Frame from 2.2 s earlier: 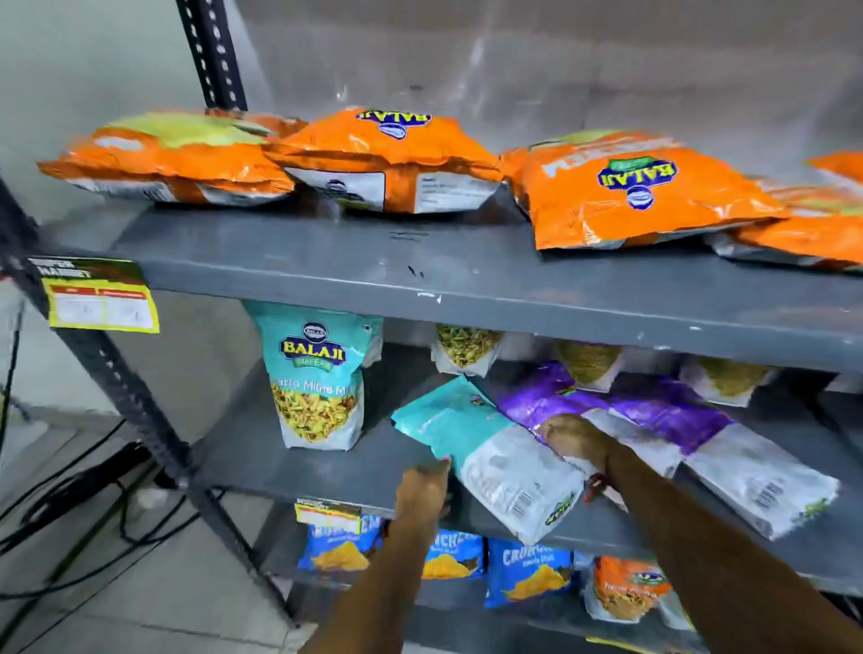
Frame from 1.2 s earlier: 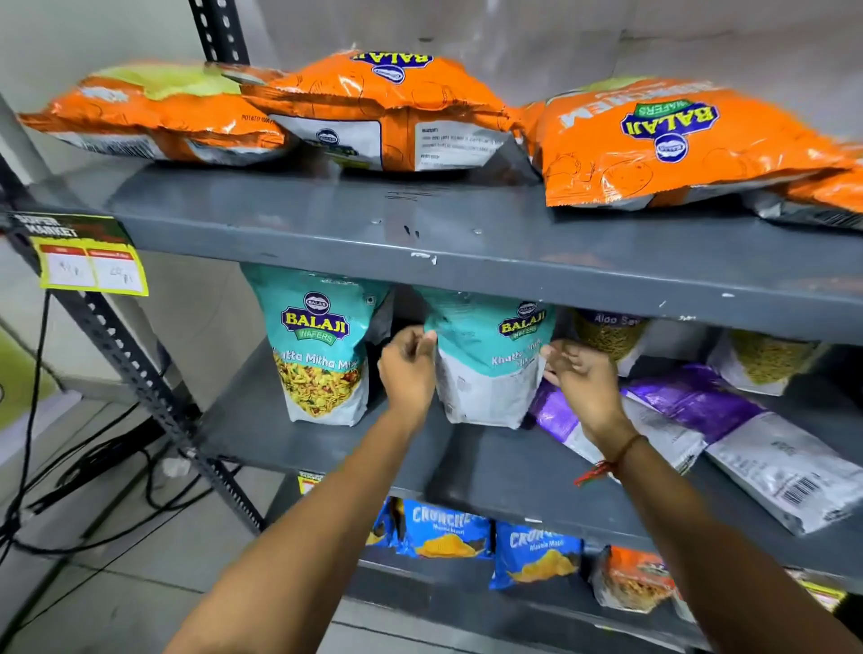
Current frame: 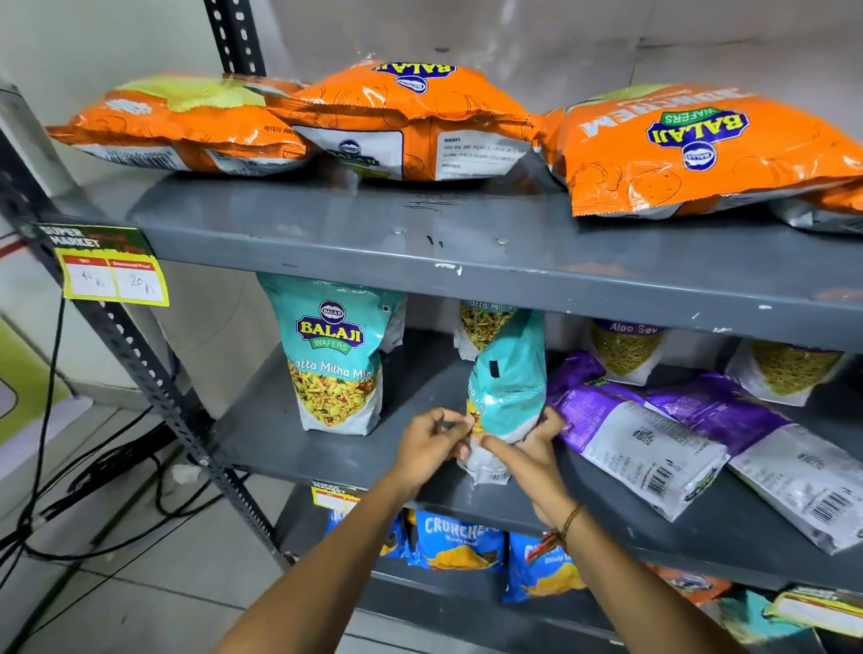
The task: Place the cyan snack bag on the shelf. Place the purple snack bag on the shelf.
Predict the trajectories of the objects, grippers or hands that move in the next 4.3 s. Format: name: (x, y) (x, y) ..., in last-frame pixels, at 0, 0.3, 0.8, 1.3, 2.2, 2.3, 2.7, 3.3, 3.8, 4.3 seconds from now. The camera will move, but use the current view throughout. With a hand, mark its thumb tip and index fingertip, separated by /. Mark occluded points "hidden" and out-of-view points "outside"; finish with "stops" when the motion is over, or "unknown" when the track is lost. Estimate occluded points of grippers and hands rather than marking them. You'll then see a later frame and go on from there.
cyan Balaji snack bag: (506, 394) (520, 387) (524, 386) (508, 383) (499, 387) stops
purple Aloo Sev bag: (639, 446) (639, 446) (639, 446) (639, 446) (639, 446) (661, 443) (660, 443) (710, 404) (688, 414) (700, 420)
left hand: (471, 423)/(469, 431) (465, 413)/(448, 384) (491, 433)/(477, 381) (498, 437)/(456, 410) (604, 463)/(586, 471) (600, 453)/(586, 465) (594, 454)/(580, 459) (611, 384)/(606, 392) (586, 394)/(595, 410) (660, 459)/(669, 476)
right hand: (476, 443)/(522, 411) (530, 424)/(536, 397) (537, 424)/(541, 400) (528, 406)/(517, 400) (694, 425)/(692, 417) (689, 429)/(680, 429) (673, 425)/(667, 425) (744, 429)/(741, 427) (715, 471)/(732, 465) (664, 479)/(707, 443)

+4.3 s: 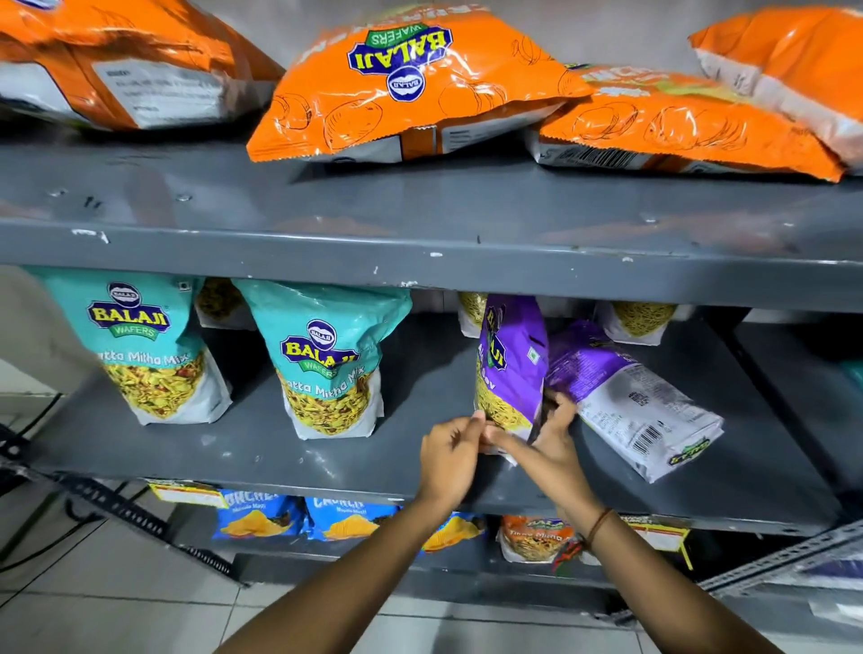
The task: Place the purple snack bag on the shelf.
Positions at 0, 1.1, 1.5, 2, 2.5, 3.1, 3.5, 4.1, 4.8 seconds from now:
purple Aloo Sev bag: (634, 405) (634, 405) (634, 405) (614, 402) (658, 377) (666, 384) (674, 383) (681, 366) (666, 367)
left hand: (484, 415)/(498, 430) (540, 436)/(472, 411) (606, 439)/(590, 443) (596, 417)/(589, 428) (632, 378)/(640, 373) (605, 385)/(633, 380) (640, 407)/(660, 414) (687, 433)/(626, 364) (685, 433)/(635, 392)
right hand: (485, 434)/(535, 394) (569, 398)/(563, 378) (698, 381)/(680, 383) (673, 400)/(670, 405) (754, 382)/(740, 382) (754, 421)/(759, 420) (679, 448)/(720, 401) (728, 426)/(723, 401) (686, 440)/(692, 392)

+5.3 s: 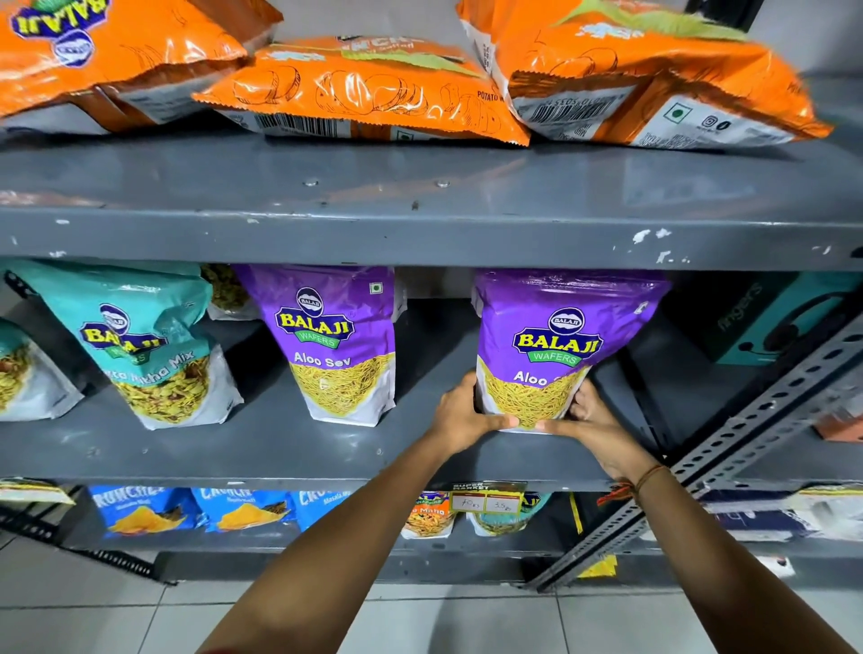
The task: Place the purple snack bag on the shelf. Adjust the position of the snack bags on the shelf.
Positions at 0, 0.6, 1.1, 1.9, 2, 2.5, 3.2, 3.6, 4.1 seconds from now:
cyan Balaji snack bag: (138, 344) (138, 344) (138, 344) (138, 344) (138, 344) (138, 344) (186, 354) stops
purple Aloo Sev bag: (330, 344) (330, 344) (341, 343) (359, 347) (363, 354) stops
purple Aloo Sev bag: (550, 349) (565, 338) (569, 362) (569, 362) (569, 362) (569, 362) (569, 362) (569, 362) hidden
cyan Balaji snack bag: (27, 375) (27, 375) (27, 375) (27, 375) (27, 375) (27, 375) (27, 375) (27, 375) (18, 347)
left hand: (522, 421)/(491, 382) (356, 453)/(329, 411) (305, 416)/(275, 359) (337, 421)/(311, 370) (315, 421)/(292, 379) (131, 424)/(84, 382) (146, 426)/(154, 391) outside outside
right hand: (536, 431)/(551, 380) (474, 422)/(555, 398) (339, 421)/(374, 371) (359, 418)/(398, 362) (350, 407)/(420, 351) (182, 434)/(224, 364) (183, 430)/(209, 375) outside/(3, 397) outside/(30, 378)

